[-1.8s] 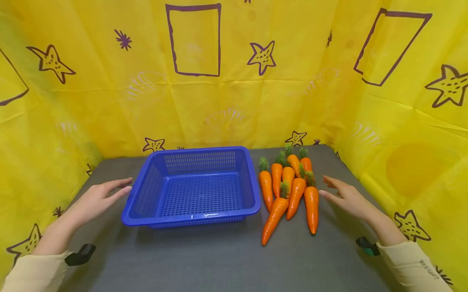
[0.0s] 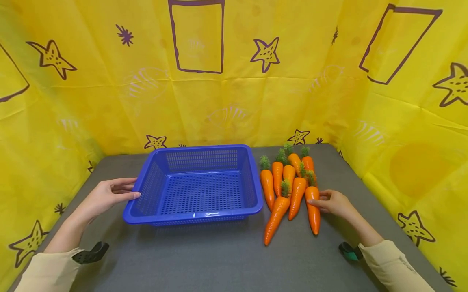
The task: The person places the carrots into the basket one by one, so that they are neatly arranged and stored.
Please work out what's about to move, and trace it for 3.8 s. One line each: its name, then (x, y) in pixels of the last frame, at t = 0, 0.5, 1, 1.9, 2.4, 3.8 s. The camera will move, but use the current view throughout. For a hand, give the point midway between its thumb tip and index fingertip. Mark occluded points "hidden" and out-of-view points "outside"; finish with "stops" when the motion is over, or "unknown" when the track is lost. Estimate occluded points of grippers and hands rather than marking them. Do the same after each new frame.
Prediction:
orange toy carrot: (314, 208) (314, 207) (315, 201) (287, 179) (265, 171) (195, 175)
right hand: (314, 200) (313, 201) (313, 196) (286, 170) (263, 160) (189, 172)

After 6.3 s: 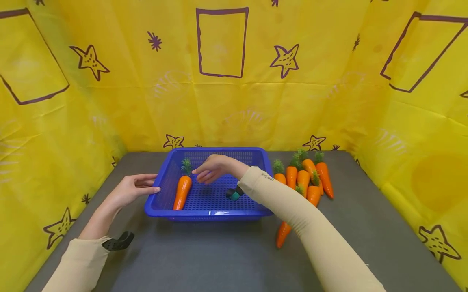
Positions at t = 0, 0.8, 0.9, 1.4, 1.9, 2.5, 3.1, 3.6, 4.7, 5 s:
right hand: (191, 173) (246, 146) (254, 144) (286, 148) (309, 156) (324, 166) (328, 172) stops

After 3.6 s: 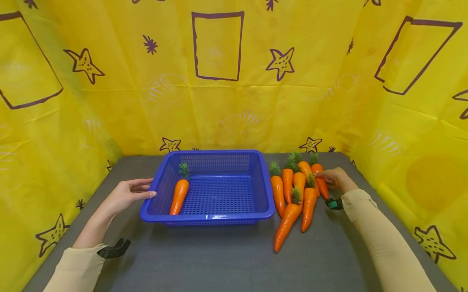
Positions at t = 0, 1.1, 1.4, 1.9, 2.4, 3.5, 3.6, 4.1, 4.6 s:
orange toy carrot: (321, 180) (320, 179) (321, 179) (322, 174) (318, 166) (285, 162) (281, 161) (264, 162) (248, 163)
right hand: (322, 175) (324, 175) (325, 175) (326, 170) (321, 162) (286, 156) (282, 156) (263, 157) (247, 156)

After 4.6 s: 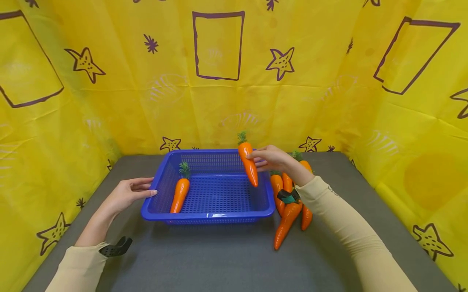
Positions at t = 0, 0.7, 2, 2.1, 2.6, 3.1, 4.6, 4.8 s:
orange toy carrot: (249, 162) (228, 169) (200, 186) (200, 187) (195, 192) stops
right hand: (247, 155) (225, 164) (196, 181) (196, 182) (193, 190) (194, 191) (252, 148) (264, 148)

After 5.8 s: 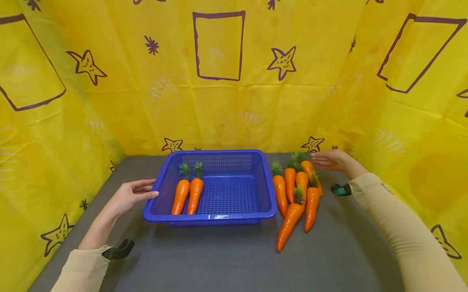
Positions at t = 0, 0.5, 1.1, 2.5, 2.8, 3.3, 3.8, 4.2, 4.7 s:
light orange toy carrot: (309, 171) (309, 171) (308, 171) (320, 169) (324, 168) (326, 167) (318, 167) (304, 167) (286, 167)
right hand: (313, 155) (316, 163) (309, 169) (317, 164) (320, 163) (324, 159) (317, 158) (303, 156) (285, 156)

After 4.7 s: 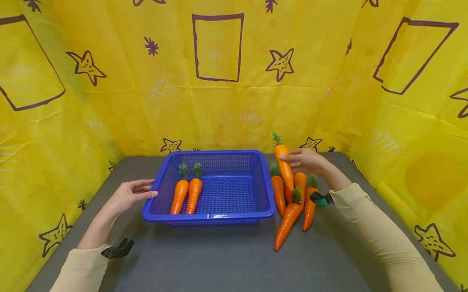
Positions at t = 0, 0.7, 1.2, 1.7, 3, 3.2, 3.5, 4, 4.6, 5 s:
light orange toy carrot: (284, 166) (259, 168) (241, 175) (226, 180) (210, 191) (207, 193) stops
right hand: (283, 156) (255, 160) (235, 167) (219, 174) (207, 181) (206, 185) (206, 186) (205, 189) (209, 185) (212, 179)

